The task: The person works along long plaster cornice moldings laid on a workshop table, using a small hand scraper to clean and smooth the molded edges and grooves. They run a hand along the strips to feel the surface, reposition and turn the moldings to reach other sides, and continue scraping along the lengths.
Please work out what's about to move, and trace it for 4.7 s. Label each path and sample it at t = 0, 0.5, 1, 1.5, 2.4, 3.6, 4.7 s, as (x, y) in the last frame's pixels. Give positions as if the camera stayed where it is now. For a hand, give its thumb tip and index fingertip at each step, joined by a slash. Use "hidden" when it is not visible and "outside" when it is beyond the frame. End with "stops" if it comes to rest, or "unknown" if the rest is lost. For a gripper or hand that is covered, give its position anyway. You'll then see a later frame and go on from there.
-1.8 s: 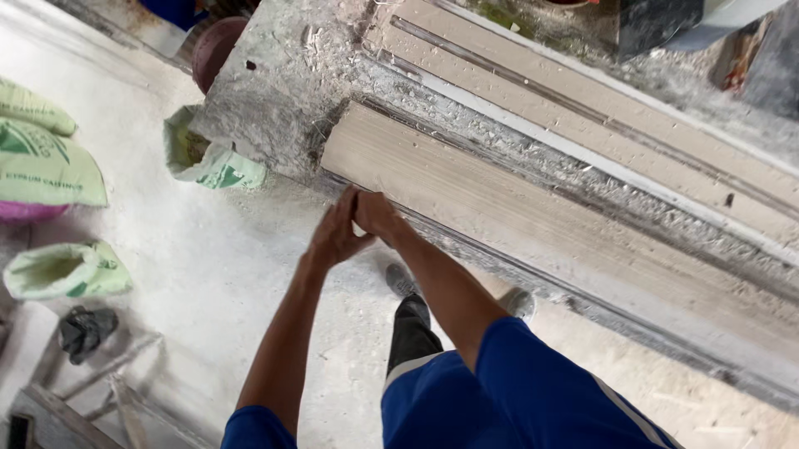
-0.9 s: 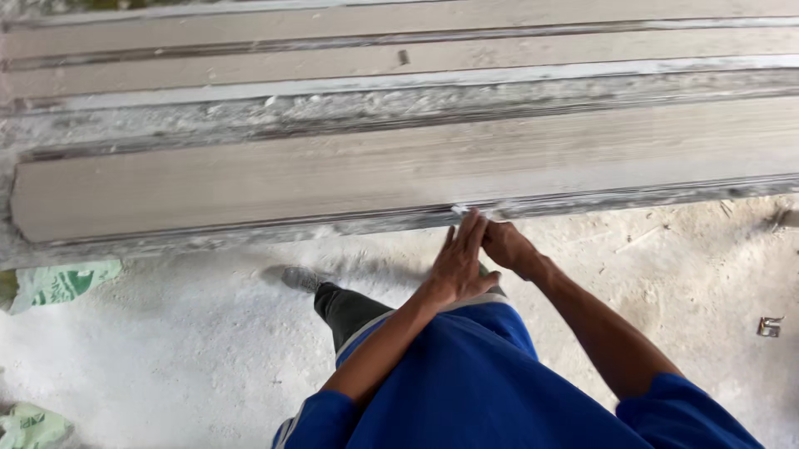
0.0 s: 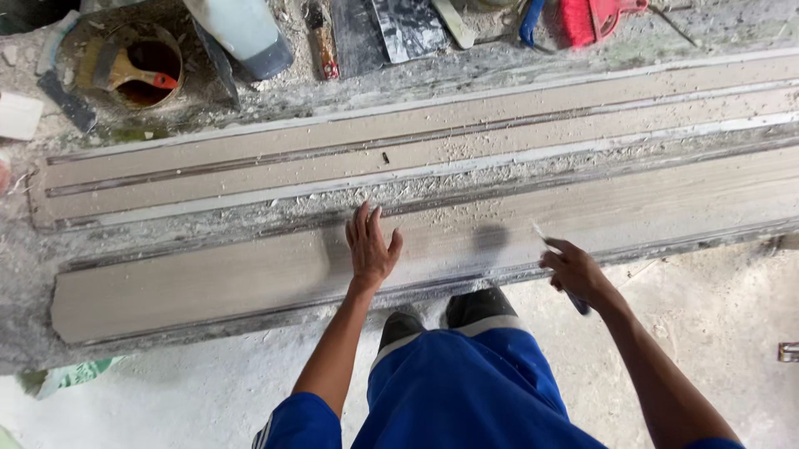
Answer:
small scraper with dark handle: (562, 268) (490, 37) (491, 39) (491, 39) (491, 39) (491, 39) hidden
putty knife with red-tipped wooden handle: (323, 42) (323, 42) (323, 42) (323, 42) (458, 150) (744, 227) outside
left hand: (398, 233)/(377, 210) (399, 250)/(375, 226) (389, 258)/(366, 235) (387, 244)/(367, 219) (393, 237)/(373, 218) (660, 116)/(664, 62) outside/(793, 68)
right hand: (548, 256)/(548, 242) (484, 53)/(488, 53) (508, 42)/(509, 40) (354, 93)/(350, 84) (455, 171)/(451, 176) (734, 229)/(720, 228) outside

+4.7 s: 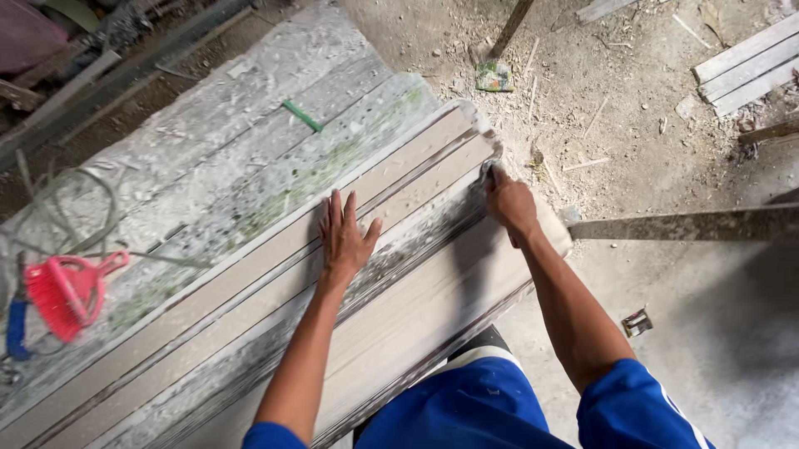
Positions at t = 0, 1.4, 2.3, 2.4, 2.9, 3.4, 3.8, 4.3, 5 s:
putty knife with red-tipped wooden handle: (501, 200) (485, 132) (477, 105) (462, 82) (524, 181) (508, 157) (484, 103) (448, 108) (460, 90)
left hand: (378, 221)/(350, 192) (385, 211)/(356, 191) (381, 216)/(352, 198) (380, 217)/(352, 199) (382, 211)/(354, 192) (352, 221)/(309, 218) (346, 227)/(287, 231) (351, 230)/(290, 233) (350, 235)/(288, 235)
right hand: (488, 172)/(492, 164) (480, 139)/(481, 144) (460, 84)/(461, 111) (456, 66)/(450, 89) (512, 166)/(510, 153) (490, 150)/(487, 144) (468, 111)/(457, 105) (453, 113)/(447, 112) (450, 114)/(418, 106)

